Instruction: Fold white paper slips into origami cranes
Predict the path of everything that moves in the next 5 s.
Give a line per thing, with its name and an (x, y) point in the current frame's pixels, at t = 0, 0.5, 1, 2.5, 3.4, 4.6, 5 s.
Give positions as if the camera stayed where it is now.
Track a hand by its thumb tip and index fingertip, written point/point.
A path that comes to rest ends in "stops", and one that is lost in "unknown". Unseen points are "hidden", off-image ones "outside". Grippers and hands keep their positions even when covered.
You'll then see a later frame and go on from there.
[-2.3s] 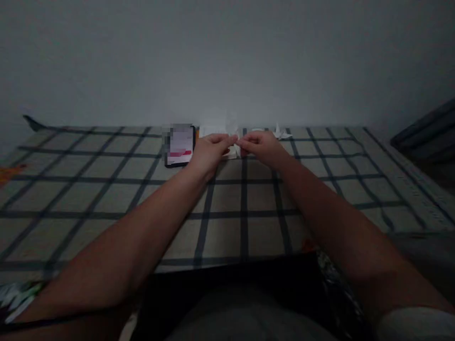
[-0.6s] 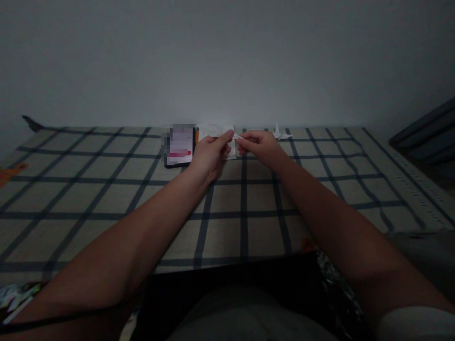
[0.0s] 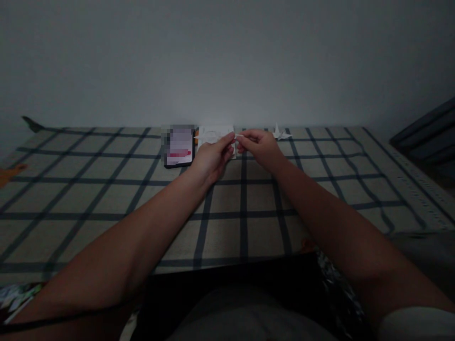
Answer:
left hand: (237, 132)/(230, 135) (238, 132)/(229, 135) (238, 130)/(230, 132) (235, 127)/(224, 137) (239, 130)/(228, 140) (239, 142)/(239, 139) (238, 138)/(235, 138)
right hand: (231, 136)/(235, 140) (231, 138)/(235, 136) (230, 133)/(233, 135) (235, 135)/(240, 142) (231, 140)/(238, 148) (234, 133)/(239, 135) (236, 130)/(242, 133)

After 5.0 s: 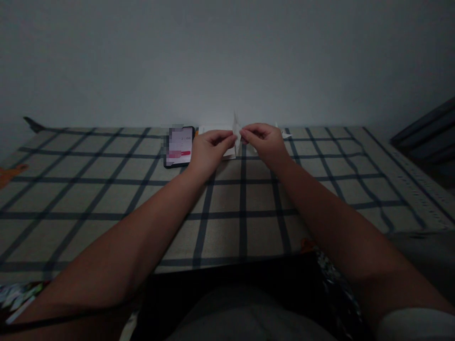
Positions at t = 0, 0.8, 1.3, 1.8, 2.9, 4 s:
left hand: (238, 138)/(234, 138) (237, 141)/(237, 134) (237, 140)/(236, 138) (236, 139)/(234, 141) (241, 140)/(226, 130) (234, 127)/(229, 132)
right hand: (236, 130)/(241, 133) (239, 141)/(234, 135) (240, 139)/(237, 141) (236, 138)/(237, 138) (235, 137)/(239, 127) (239, 126)/(247, 134)

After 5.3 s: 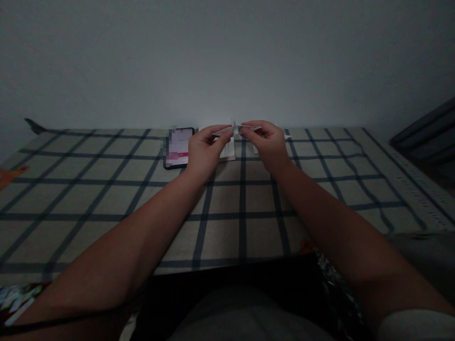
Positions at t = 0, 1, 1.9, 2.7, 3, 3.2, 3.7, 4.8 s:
partly folded white paper crane: (236, 130) (238, 134) (238, 133) (237, 135) (236, 132) (236, 131) (237, 139) (235, 140)
left hand: (237, 132)/(231, 128) (237, 132)/(233, 135) (236, 132)/(223, 136) (237, 133)/(232, 132) (236, 136)/(230, 126) (234, 136)/(231, 128) (232, 145)/(238, 145) (235, 133)/(228, 134)
right hand: (240, 128)/(240, 127) (243, 128)/(243, 124) (247, 124)/(248, 121) (237, 131)/(238, 128) (238, 132)/(239, 124) (237, 137)/(239, 126) (237, 141)/(240, 137) (237, 131)/(237, 135)

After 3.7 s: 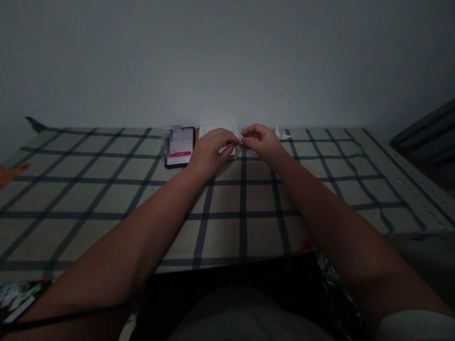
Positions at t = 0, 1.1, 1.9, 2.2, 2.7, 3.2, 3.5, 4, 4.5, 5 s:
left hand: (233, 145)/(238, 145) (236, 132)/(228, 133) (238, 138)/(230, 141) (240, 136)/(227, 132) (234, 140)/(232, 138) (237, 142)/(234, 141) (236, 144)/(235, 136) (235, 142)/(235, 140) (235, 140)/(234, 132) (236, 140)/(231, 136)
right hand: (238, 140)/(241, 136) (238, 131)/(238, 134) (234, 136)/(240, 140) (236, 131)/(240, 137) (236, 140)/(235, 132) (236, 142)/(237, 138) (237, 142)/(238, 135) (238, 143)/(237, 141) (235, 140)/(237, 137) (238, 132)/(240, 139)

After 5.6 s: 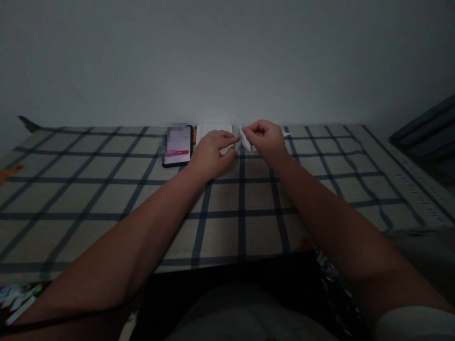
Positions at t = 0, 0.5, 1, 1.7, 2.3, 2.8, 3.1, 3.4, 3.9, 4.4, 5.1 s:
partly folded white paper crane: (240, 136) (235, 133) (236, 136) (235, 136) (235, 144) (236, 144) (234, 142) (237, 138) (238, 142) (244, 147) (249, 154)
left hand: (235, 150)/(243, 145) (234, 134)/(235, 136) (236, 134)/(234, 137) (240, 139)/(233, 140) (228, 139)/(231, 139) (235, 143)/(232, 138) (233, 140)/(229, 134) (233, 136)/(235, 131) (234, 136)/(239, 134) (237, 146)/(241, 142) (245, 152)/(243, 153)
right hand: (239, 128)/(246, 134) (235, 130)/(238, 130) (234, 133)/(239, 131) (234, 137)/(234, 131) (236, 139)/(234, 138) (233, 142)/(235, 130) (231, 135)/(238, 137) (235, 130)/(240, 128) (237, 129)/(238, 131) (244, 141)/(237, 130) (246, 151)/(235, 139)

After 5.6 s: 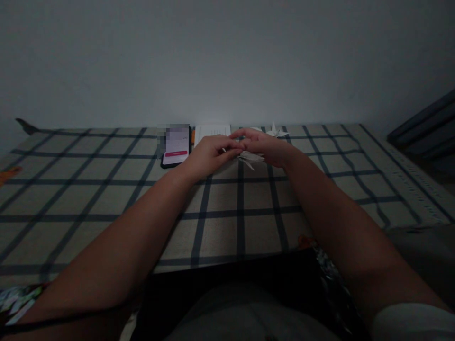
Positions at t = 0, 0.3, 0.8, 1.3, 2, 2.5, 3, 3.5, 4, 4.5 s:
partly folded white paper crane: (247, 155) (246, 150) (236, 134) (229, 131) (230, 132) (232, 129) (237, 140) (236, 139) (234, 133) (234, 130)
left hand: (241, 153)/(243, 153) (240, 153)/(238, 153) (235, 145)/(232, 130) (234, 141)/(228, 138) (234, 142)/(234, 138) (238, 136)/(229, 141) (239, 146)/(233, 150) (233, 139)/(227, 140) (233, 126)/(230, 138) (226, 131)/(225, 135)
right hand: (238, 150)/(230, 141) (242, 145)/(234, 133) (247, 112)/(245, 124) (231, 139)/(234, 137) (233, 138)/(235, 133) (231, 134)/(235, 137) (240, 121)/(242, 136) (232, 133)/(239, 138) (237, 122)/(242, 131) (241, 116)/(244, 127)

